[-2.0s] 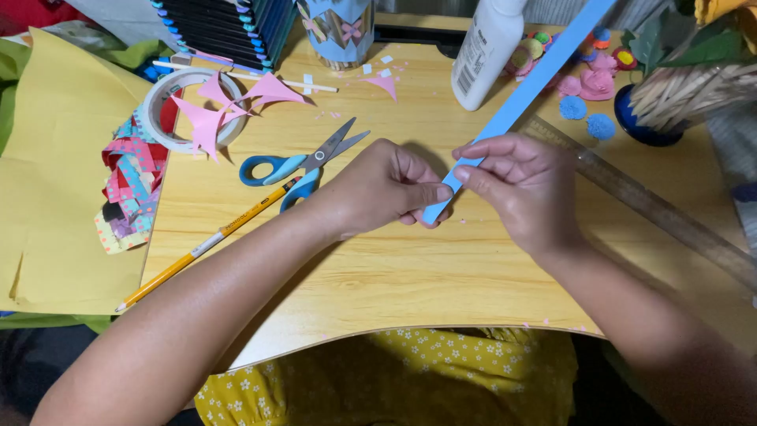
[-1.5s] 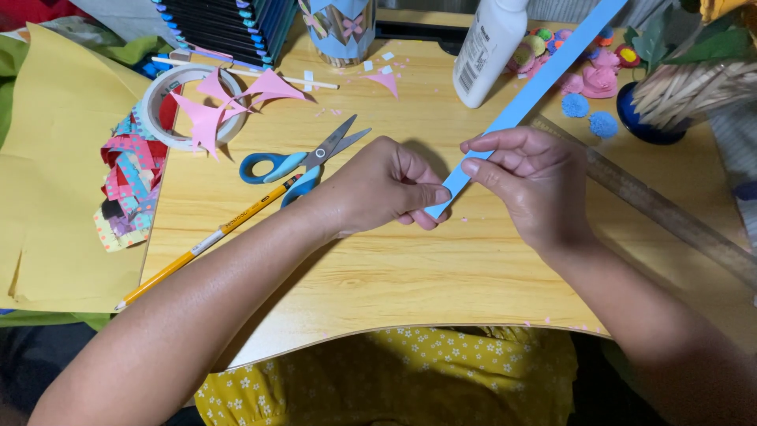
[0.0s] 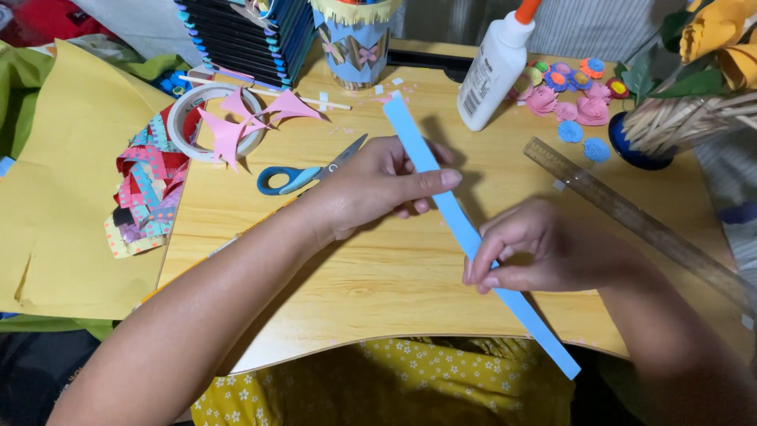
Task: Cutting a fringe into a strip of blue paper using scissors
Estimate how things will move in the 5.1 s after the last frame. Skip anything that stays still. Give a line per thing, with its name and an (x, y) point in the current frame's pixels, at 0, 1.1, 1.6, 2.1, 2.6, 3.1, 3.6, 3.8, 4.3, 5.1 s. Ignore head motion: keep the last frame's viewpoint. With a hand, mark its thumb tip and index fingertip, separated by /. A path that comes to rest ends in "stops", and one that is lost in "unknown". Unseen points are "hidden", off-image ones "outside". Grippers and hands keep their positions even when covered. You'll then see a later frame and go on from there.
blue paper strip: (473, 243) (585, 180) (600, 174) (593, 172) (588, 171) (595, 174) (607, 172) (616, 173) (652, 188) (649, 191)
blue-handled scissors: (319, 174) (319, 174) (319, 174) (319, 174) (319, 174) (331, 174) (340, 164) (373, 148) (453, 162) (456, 173)
left hand: (458, 179)/(454, 175) (432, 141)/(424, 133) (385, 106)/(380, 120) (354, 107)/(345, 123) (357, 109)/(365, 114) (298, 182)/(299, 176) (315, 172)/(312, 172) (345, 175)/(336, 170) (433, 209)/(434, 176) (434, 219)/(441, 190)
right hand: (480, 290)/(471, 288) (463, 143)/(446, 143) (448, 150)/(448, 137) (450, 152)/(450, 140) (447, 152)/(448, 139) (455, 152)/(457, 144) (466, 147)/(459, 135) (477, 141)/(472, 125) (511, 120)/(518, 113) (503, 136)/(513, 121)

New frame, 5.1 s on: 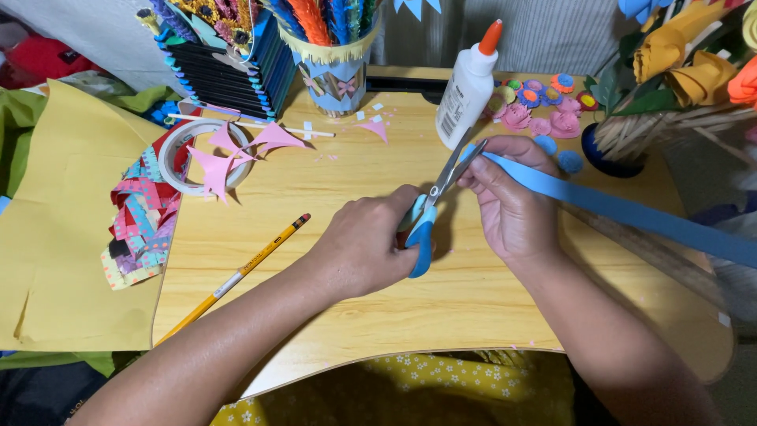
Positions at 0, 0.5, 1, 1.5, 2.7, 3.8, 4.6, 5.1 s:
blue paper strip: (613, 206) (602, 201) (599, 201) (600, 202) (597, 209) (593, 215) stops
left hand: (413, 243)/(420, 213) (416, 240)/(425, 208) (415, 241)/(424, 209) (414, 242)/(425, 212) (414, 238)/(421, 225) stops

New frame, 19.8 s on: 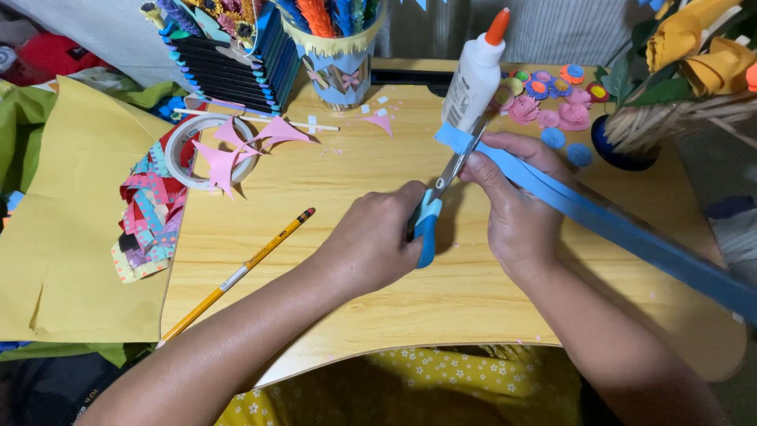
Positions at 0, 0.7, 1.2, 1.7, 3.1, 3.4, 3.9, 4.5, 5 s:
blue paper strip: (591, 215) (588, 211) (590, 212) (589, 213) (586, 207) stops

